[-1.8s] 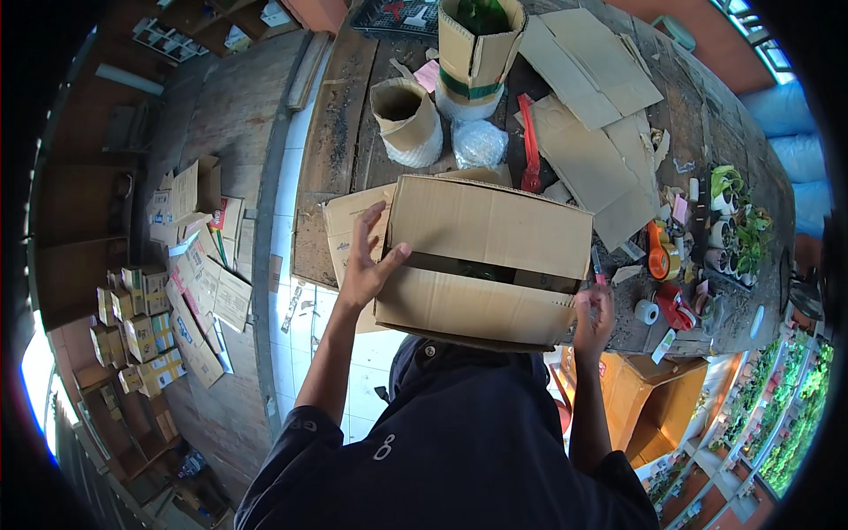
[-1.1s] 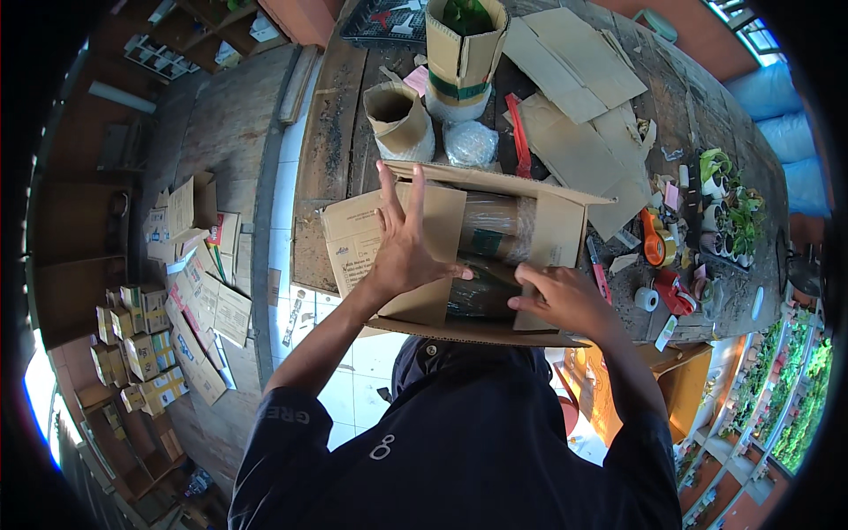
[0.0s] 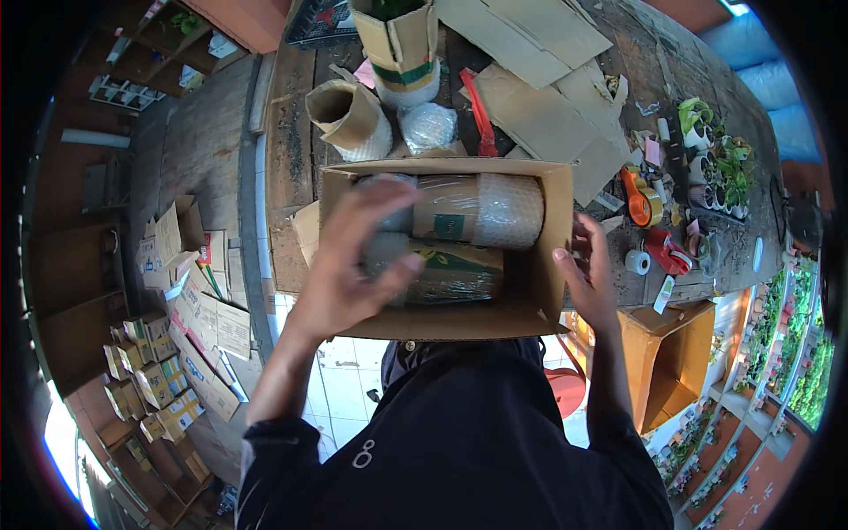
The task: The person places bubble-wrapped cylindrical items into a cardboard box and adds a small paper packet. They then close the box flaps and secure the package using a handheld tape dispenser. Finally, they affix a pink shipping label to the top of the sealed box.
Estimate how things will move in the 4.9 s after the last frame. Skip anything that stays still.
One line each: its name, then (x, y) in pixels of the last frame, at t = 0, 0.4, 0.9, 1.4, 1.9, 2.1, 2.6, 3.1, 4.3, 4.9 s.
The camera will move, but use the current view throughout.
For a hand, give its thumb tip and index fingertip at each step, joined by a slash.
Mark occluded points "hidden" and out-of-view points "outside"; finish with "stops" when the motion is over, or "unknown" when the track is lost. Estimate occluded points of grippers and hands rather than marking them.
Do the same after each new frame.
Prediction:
printed Kunci Mas cardboard sheet: (596, 126) (596, 126) (596, 126) (596, 126) (596, 126) (596, 126) (596, 126) (587, 114) (702, 184) (660, 265)
plain creased cardboard sheet: (533, 117) (533, 117) (533, 117) (533, 117) (533, 117) (533, 117) (537, 103) (510, 107) stops
left hand: (413, 274)/(406, 194) (400, 310)/(425, 226) (471, 303)/(467, 225) (486, 282)/(481, 212) (494, 277)/(481, 222) (525, 281)/(512, 247) (547, 303)/(544, 293) (546, 317)/(531, 307) (674, 198)/(620, 156) (669, 295)/(644, 241)
right hand: (557, 250)/(575, 216) (562, 251)/(568, 225) (556, 253)/(561, 221) (569, 256)/(571, 216) (559, 250)/(557, 226) (577, 209)/(587, 201) (573, 145)/(565, 138) (566, 148)/(575, 122) (757, 192)/(746, 179) (667, 241)/(654, 237)

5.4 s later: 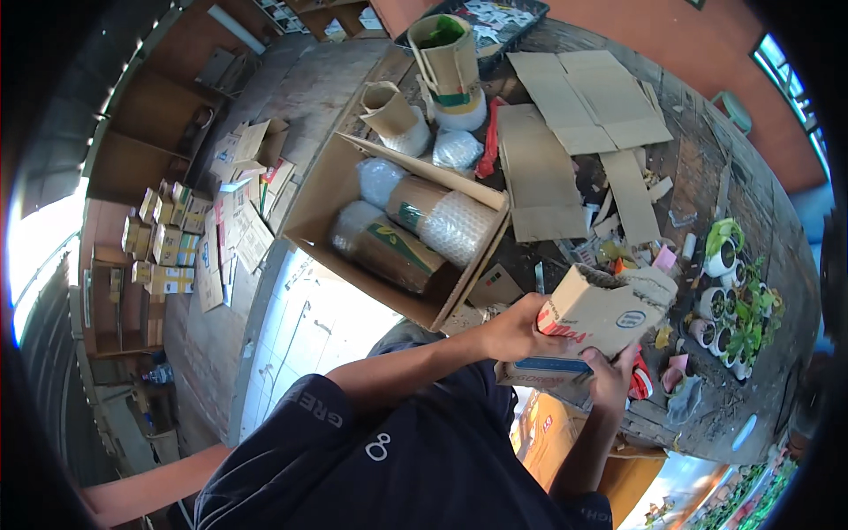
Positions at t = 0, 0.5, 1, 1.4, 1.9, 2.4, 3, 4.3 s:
printed Kunci Mas cardboard sheet: (590, 325) (587, 332) (464, 336) (452, 398) (473, 386) (457, 375) (515, 369) (550, 369)
left hand: (564, 352)/(578, 327) (517, 370)/(559, 273) (385, 375)/(444, 302) (409, 415)/(450, 388) (462, 404)/(470, 373) (473, 358)/(471, 364) (487, 382)/(508, 348) (538, 390)/(549, 361)
right hand: (588, 354)/(618, 314) (502, 396)/(586, 324) (400, 402)/(457, 340) (419, 404)/(445, 391) (415, 381)/(486, 386) (465, 360)/(462, 378) (524, 358)/(542, 371) (589, 374)/(571, 377)

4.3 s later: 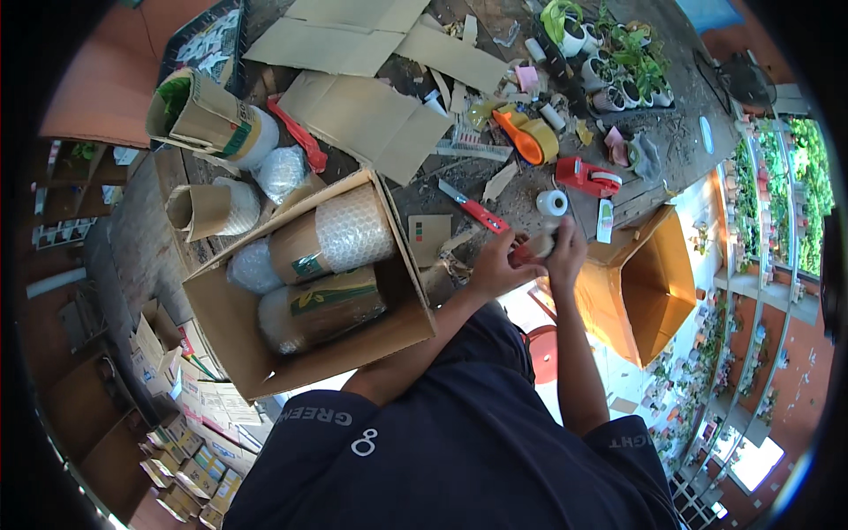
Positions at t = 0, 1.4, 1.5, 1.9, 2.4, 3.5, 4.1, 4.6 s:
printed Kunci Mas cardboard sheet: (534, 248) (517, 249) (517, 250) (508, 247) (524, 252) (534, 214) (527, 262) (527, 269)
left hand: (545, 272)/(527, 242) (517, 210)/(501, 187) (516, 211)/(498, 189) (500, 212)/(482, 193) (507, 225)/(498, 206) (501, 248)/(486, 225) (514, 252)/(507, 224) (535, 263)/(516, 233)
right hand: (568, 221)/(555, 236) (546, 239)/(543, 210) (544, 237)/(540, 212) (526, 228)/(534, 208) (528, 223)/(545, 214) (572, 196)/(560, 185) (553, 257)/(545, 253) (551, 257)/(542, 251)

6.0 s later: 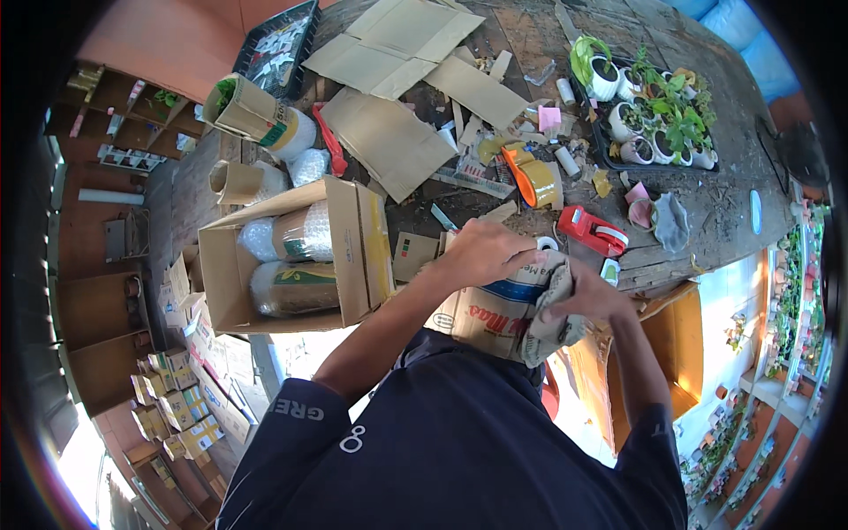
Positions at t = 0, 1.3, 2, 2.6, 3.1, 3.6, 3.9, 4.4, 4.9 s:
printed Kunci Mas cardboard sheet: (510, 305) (500, 301) (677, 303) (517, 236) (491, 223) (517, 283) (480, 312) (464, 324) (270, 304)
small torn printed cardboard scrap: hidden hidden (473, 248) (441, 197) stops
left hand: (532, 258)/(519, 252) (536, 225)/(519, 235) (422, 156)/(429, 177) (497, 269)/(504, 236) (503, 269)/(474, 229) (486, 300)/(493, 271) (461, 318)/(472, 286) (460, 387)/(430, 281) (240, 358)/(279, 256)
right hand: (542, 314)/(536, 268) (510, 274)/(516, 268) (725, 310)/(727, 302) (569, 198)/(572, 199) (519, 201)/(518, 204) (536, 331)/(540, 278) (474, 349)/(492, 312) (444, 365)/(483, 317) (288, 365)/(304, 252)

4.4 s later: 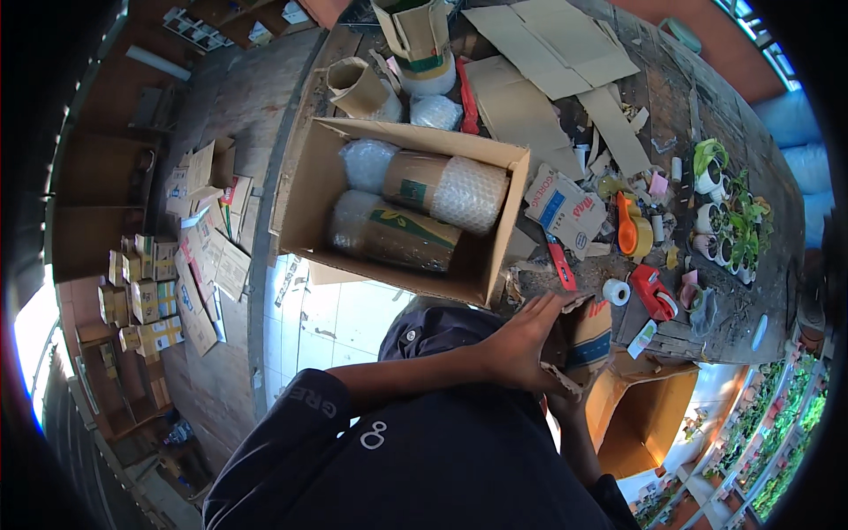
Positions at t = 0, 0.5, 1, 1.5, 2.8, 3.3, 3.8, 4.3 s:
printed Kunci Mas cardboard sheet: (578, 338) (425, 251) (432, 199) (349, 209) (423, 183) (430, 206) (469, 220) (466, 256)
left hand: (560, 394)/(574, 292) (383, 312)/(451, 201) (370, 221)/(341, 146) (341, 162)/(369, 170) (433, 170)/(425, 142) (448, 201)/(434, 161) (479, 235)/(465, 194) (469, 271)/(475, 220)
right hand: (536, 368)/(582, 335) (412, 329)/(487, 212) (450, 247)/(482, 170) (396, 231)/(337, 162) (420, 216)/(440, 145) (435, 243)/(462, 191) (492, 245)/(509, 229) (486, 257)/(498, 231)

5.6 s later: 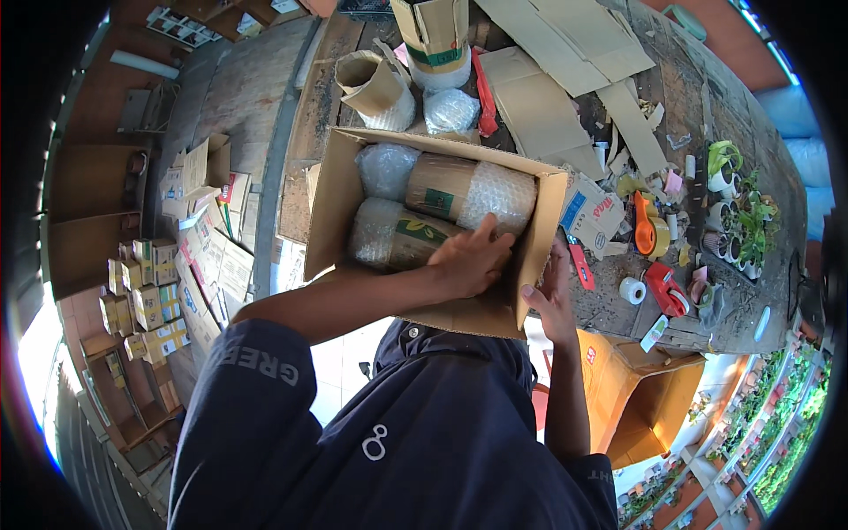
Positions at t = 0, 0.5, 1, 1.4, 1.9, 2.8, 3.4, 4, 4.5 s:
cardboard box: (435, 228) (433, 227) (431, 227) (432, 226) (442, 227) (451, 220) (458, 226) (455, 223) (451, 232)
left hand: (496, 277)/(505, 244) (500, 278)/(522, 241) (450, 284)/(509, 252) (301, 180)/(300, 160) (364, 222)/(356, 182) (399, 189)/(368, 133) (369, 183)/(377, 149) (387, 230)/(373, 189) (387, 240)/(371, 201)
right hand: (520, 288)/(548, 233) (520, 287)/(544, 236) (516, 294)/(538, 237) (544, 284)/(546, 233) (489, 281)/(519, 218) (488, 277)/(495, 204) (515, 347)/(555, 275) (520, 252)/(554, 226) (515, 205)/(542, 185)

